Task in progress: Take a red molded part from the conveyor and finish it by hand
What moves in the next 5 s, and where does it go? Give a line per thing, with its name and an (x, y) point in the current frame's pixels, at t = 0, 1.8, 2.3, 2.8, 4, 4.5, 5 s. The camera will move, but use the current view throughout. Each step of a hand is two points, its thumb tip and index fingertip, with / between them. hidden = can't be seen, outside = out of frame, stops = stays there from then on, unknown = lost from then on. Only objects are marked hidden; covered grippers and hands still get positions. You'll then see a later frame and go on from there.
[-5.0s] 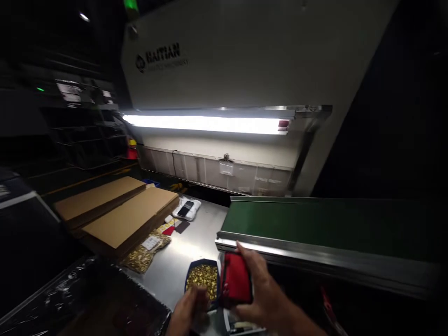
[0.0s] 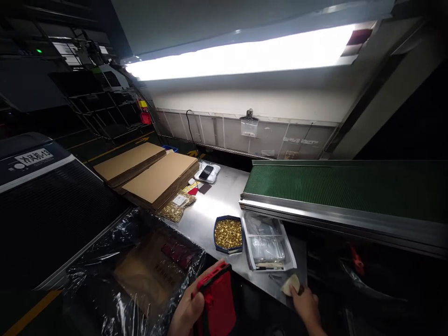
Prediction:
red and black molded plastic housing: (216, 301) hidden hidden (221, 298) (213, 309) (214, 311) (215, 313)
small metal clippers: hidden (274, 277) (269, 277) (263, 277) (247, 290) (252, 290) (244, 297)

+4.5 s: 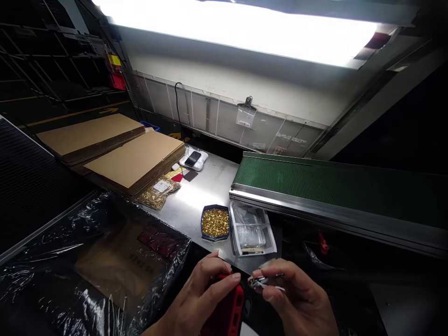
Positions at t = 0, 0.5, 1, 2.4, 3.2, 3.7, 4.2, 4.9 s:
red and black molded plastic housing: (227, 310) (227, 312) (227, 310) (219, 317) (203, 308) (194, 299) (220, 287) (220, 293)
small metal clippers: (263, 283) (256, 291) (267, 285) (262, 274) (260, 273) (254, 262) (238, 251) (237, 249)
left hand: outside/(238, 278) outside/(239, 277) outside/(237, 276) outside/(226, 278) (171, 289)/(208, 252) (171, 259)/(204, 250) (205, 254)/(220, 263) (190, 254)/(212, 249)
right hand: (263, 293)/(263, 278) (258, 315)/(256, 286) (267, 297)/(268, 280) (262, 278)/(262, 259) (261, 258)/(246, 275) (256, 259)/(246, 274) (237, 257)/(234, 258) (238, 251)/(235, 261)

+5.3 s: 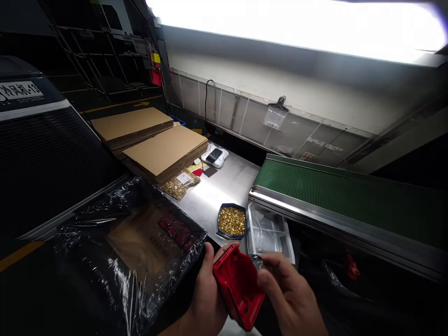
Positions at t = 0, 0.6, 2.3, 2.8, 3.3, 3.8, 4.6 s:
red and black molded plastic housing: (239, 286) (235, 292) (243, 289) (252, 289) (255, 293) (262, 287) (299, 295)
small metal clippers: (258, 262) (235, 274) hidden (282, 258) (270, 253) (275, 260) (293, 259)
left hand: (211, 242)/(237, 243) (220, 244)/(247, 258) (224, 242)/(245, 267) (256, 320)/(230, 251) (255, 313)/(251, 265) (255, 288)/(256, 265) (293, 267)/(292, 283)
right hand: (260, 272)/(256, 264) (237, 284)/(233, 279) unknown

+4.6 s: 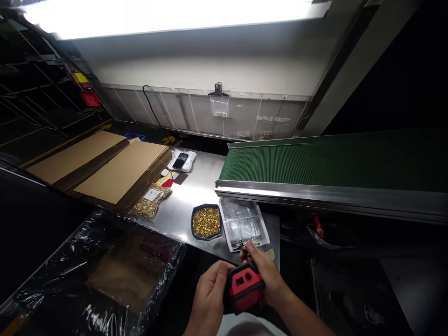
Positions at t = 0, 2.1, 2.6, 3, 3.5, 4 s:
red and black molded plastic housing: (245, 287) hidden hidden (239, 267) (231, 285) (219, 283)
right hand: (249, 240)/(241, 257) (275, 247)/(277, 254) (277, 231)/(277, 235) (245, 271)/(240, 251) (230, 285)/(236, 256) (218, 288)/(223, 258)

